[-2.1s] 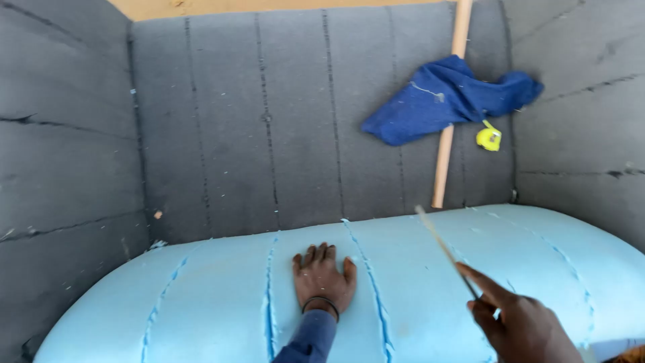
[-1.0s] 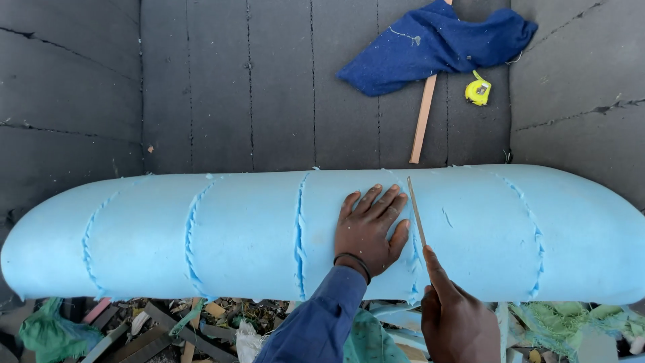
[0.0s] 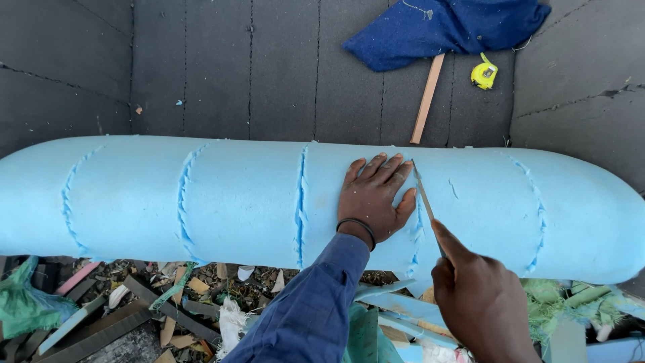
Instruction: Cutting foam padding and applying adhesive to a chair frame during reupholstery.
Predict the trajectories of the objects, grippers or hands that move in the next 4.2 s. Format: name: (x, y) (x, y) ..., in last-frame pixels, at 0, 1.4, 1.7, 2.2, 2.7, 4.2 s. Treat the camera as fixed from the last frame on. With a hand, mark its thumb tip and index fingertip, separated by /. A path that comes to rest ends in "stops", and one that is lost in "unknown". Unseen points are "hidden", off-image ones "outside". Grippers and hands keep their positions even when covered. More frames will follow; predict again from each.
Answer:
long thin-bladed knife: (430, 214) (419, 211) (426, 229) (432, 239) (432, 248) (428, 280)
right hand: (444, 264)/(435, 215) (430, 253)/(422, 208) (440, 268)/(428, 220) (452, 290)/(439, 237) (451, 302)/(439, 248) (442, 338)/(434, 290)

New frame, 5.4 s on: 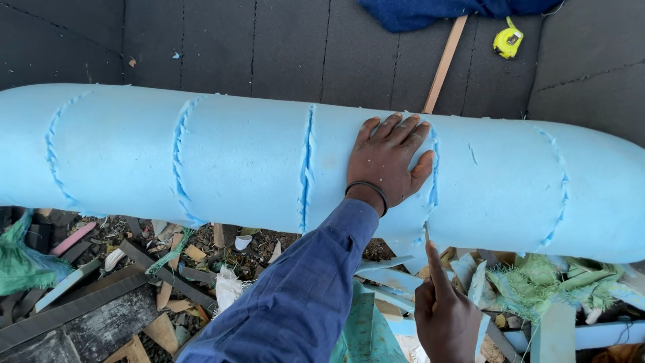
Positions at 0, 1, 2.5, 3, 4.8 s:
long thin-bladed knife: (427, 238) (422, 246) (415, 258) (415, 235) hidden
left hand: (431, 157)/(426, 124) (430, 156)/(424, 123) (438, 183)/(414, 134) (450, 216)/(415, 142) (434, 174)/(404, 139)
right hand: (427, 286)/(435, 246) (417, 289)/(427, 258) (406, 277)/(411, 270) (404, 261)/(406, 262) unknown

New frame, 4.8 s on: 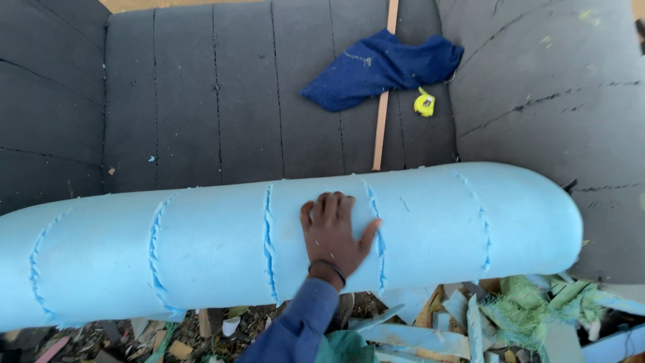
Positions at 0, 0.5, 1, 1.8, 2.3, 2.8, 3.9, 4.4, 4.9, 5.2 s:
long thin-bladed knife: hidden (393, 234) (390, 203) (377, 206) (381, 217) (386, 230) (382, 241) (396, 217) (405, 200) (409, 193)
left hand: (380, 226)/(350, 201) (372, 199)/(350, 179) (366, 198)/(354, 178) (369, 197)/(354, 189) (382, 188)/(357, 182) (369, 188)/(364, 180) (362, 183)/(361, 177) (362, 177)/(356, 180) (369, 183)/(358, 174) (360, 184)/(354, 176)

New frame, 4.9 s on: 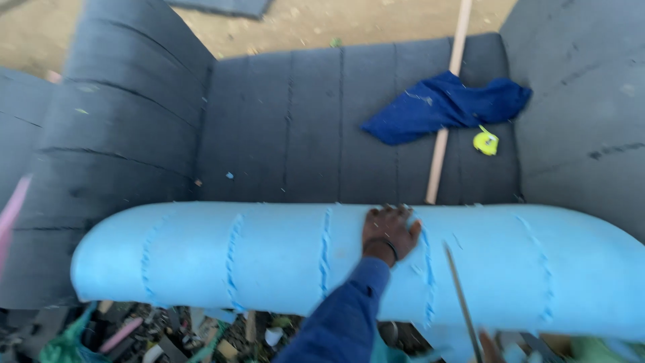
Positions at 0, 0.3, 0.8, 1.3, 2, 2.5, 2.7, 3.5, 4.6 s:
long thin-bladed knife: (456, 245) (461, 237) (434, 204) (434, 201) (428, 203) (427, 204) (422, 208) (407, 198) (402, 202)
left hand: (421, 221)/(410, 211) (412, 221)/(407, 213) (414, 216)/(405, 214) (407, 214)/(406, 219) (409, 214)/(404, 216) (398, 217)/(397, 219) (395, 220)/(395, 220) (394, 218)/(395, 218) (396, 213)/(393, 213)

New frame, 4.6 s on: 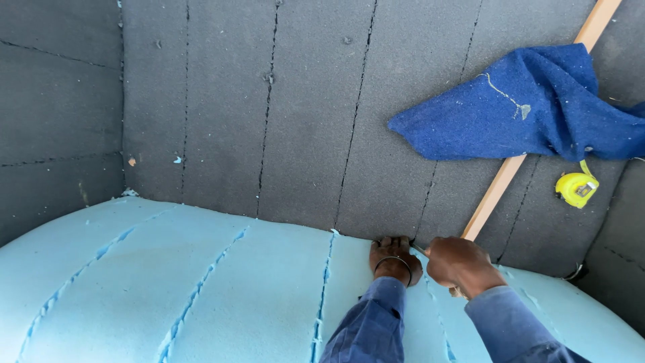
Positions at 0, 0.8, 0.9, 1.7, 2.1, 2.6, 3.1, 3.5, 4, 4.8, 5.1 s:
long thin-bladed knife: (423, 251) (419, 251) (416, 247) (420, 256) (426, 268) (429, 252) (434, 254) (433, 259) (433, 265) stops
right hand: (443, 269)/(442, 258) (433, 270)/(435, 265) (424, 265)/(423, 262) (432, 257)/(425, 258) (413, 249)/(419, 254) (424, 249)/(425, 252) (430, 256)/(434, 261) (430, 258)/(424, 259) (430, 257)/(425, 259) (436, 272)/(432, 273) (435, 270)/(432, 279)

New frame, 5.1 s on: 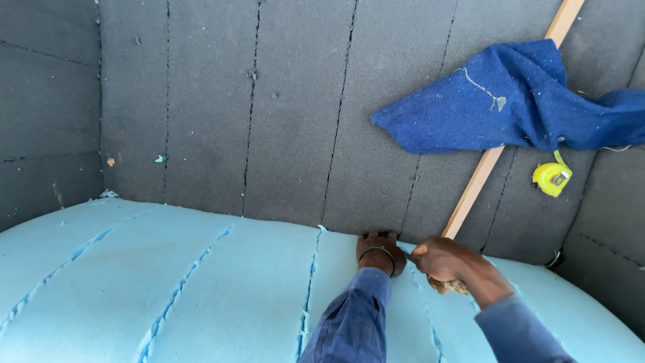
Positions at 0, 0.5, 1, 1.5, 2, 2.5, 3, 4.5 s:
long thin-bladed knife: (415, 261) (422, 272) (425, 274) (415, 269) (419, 281) (429, 297) (442, 317) outside
left hand: (396, 246)/(391, 239) (396, 245)/(391, 239) (395, 251)/(393, 247) (404, 260)/(403, 255) (404, 259)/(406, 252) (427, 346)/(400, 299) (427, 339)/(404, 296) (429, 335)/(407, 294)
right hand: (420, 262)/(417, 272) (412, 273)/(418, 273) (411, 268)/(413, 273) (425, 277)/(411, 272) (432, 291)/(412, 291) (447, 309)/(422, 291) (458, 333)/(434, 312) outside

